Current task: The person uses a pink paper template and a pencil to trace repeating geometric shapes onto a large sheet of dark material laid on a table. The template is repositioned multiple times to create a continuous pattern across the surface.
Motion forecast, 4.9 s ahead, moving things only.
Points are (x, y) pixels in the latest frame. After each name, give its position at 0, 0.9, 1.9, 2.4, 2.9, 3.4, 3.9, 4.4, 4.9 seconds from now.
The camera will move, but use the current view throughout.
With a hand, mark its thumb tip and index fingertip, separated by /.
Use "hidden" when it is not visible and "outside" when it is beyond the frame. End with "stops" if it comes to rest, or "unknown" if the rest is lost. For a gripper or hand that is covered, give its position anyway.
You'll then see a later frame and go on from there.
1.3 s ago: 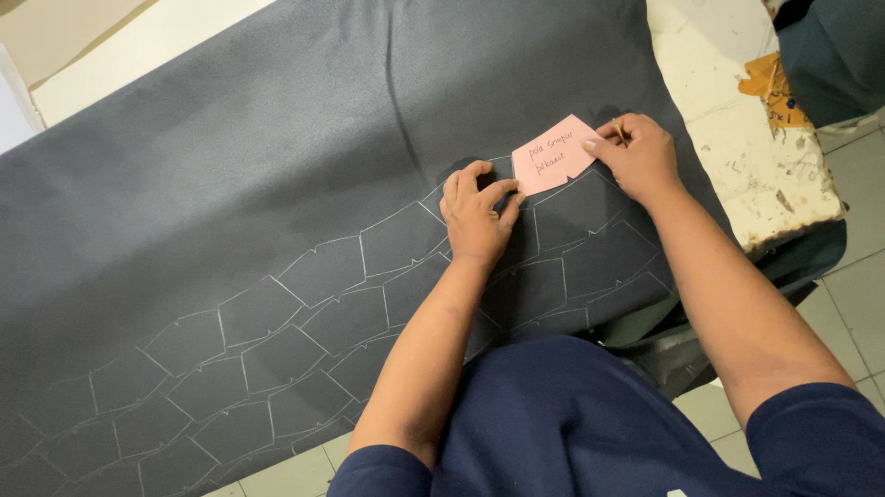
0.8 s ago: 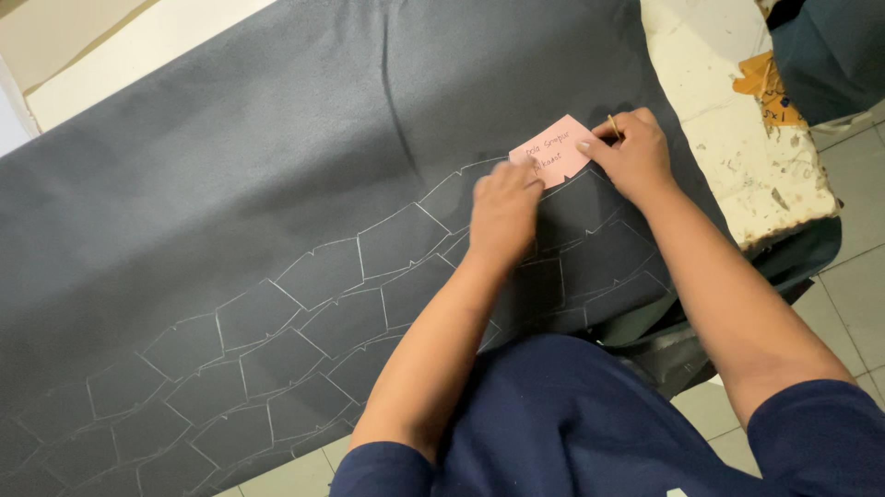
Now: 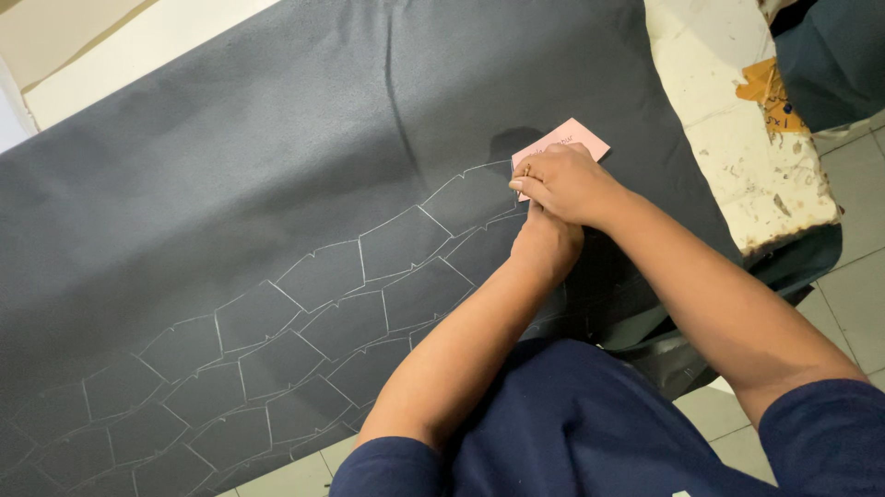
pink paper template: (559, 156) (557, 153) (564, 152) (565, 152) (566, 152) (568, 154) (521, 178) (434, 264) (401, 301)
small yellow pencil: (526, 173) (590, 107) (600, 174) (595, 175) (574, 187) (639, 216) (697, 243) (696, 252) (725, 289)
large dark gray sheet: (346, 224) (346, 224) (346, 224) (346, 224) (346, 224) (346, 224) (346, 224) (346, 224) (348, 253)
left hand: (569, 229)/(569, 202) (560, 204)/(569, 173) (564, 151)/(564, 177) (562, 150)/(561, 185) (558, 144)/(565, 164) (558, 186)/(553, 146) (521, 197)/(503, 186) (438, 291)/(427, 290) (421, 320)/(414, 318)
right hand: (514, 185)/(519, 186) (579, 109)/(581, 110) (585, 177)/(587, 175) (580, 179)/(579, 175) (564, 193)/(559, 186) (593, 196)/(587, 203) (659, 267)/(683, 244) (660, 258)/(676, 259) (693, 296)/(716, 267)

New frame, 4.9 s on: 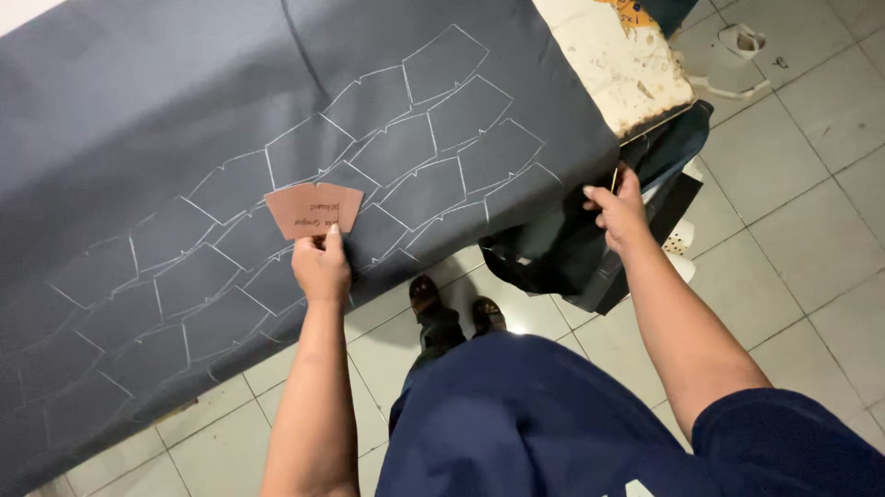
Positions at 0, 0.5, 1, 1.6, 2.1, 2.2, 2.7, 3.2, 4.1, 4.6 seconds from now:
pink paper template: (314, 210) (311, 213) (314, 214) (324, 209) (336, 210) (339, 212) (351, 242) (222, 268) outside outside
small yellow pencil: (614, 179) hidden hidden (528, 161) (502, 143) (502, 145) (472, 166) (227, 250) (248, 342) (343, 372)
large dark gray sheet: (263, 173) (277, 183) (209, 178) (209, 178) (209, 178) (209, 178) (209, 178) (209, 178) (213, 208) (198, 229)
left hand: (335, 227)/(330, 231) (333, 231)/(330, 236) (334, 231)/(331, 235) (327, 231)/(334, 239) (334, 234)/(337, 236) (337, 237)/(338, 236) (343, 273)/(341, 262) (176, 347)/(162, 336) outside outside
right hand: (587, 189)/(605, 163) (616, 191)/(615, 195) (587, 187)/(602, 165) (516, 172)/(523, 153) (487, 167)/(495, 132) (487, 167)/(496, 132) (456, 187)/(464, 163) (221, 272)/(230, 271) (227, 352)/(267, 363) (308, 339)/(325, 368)

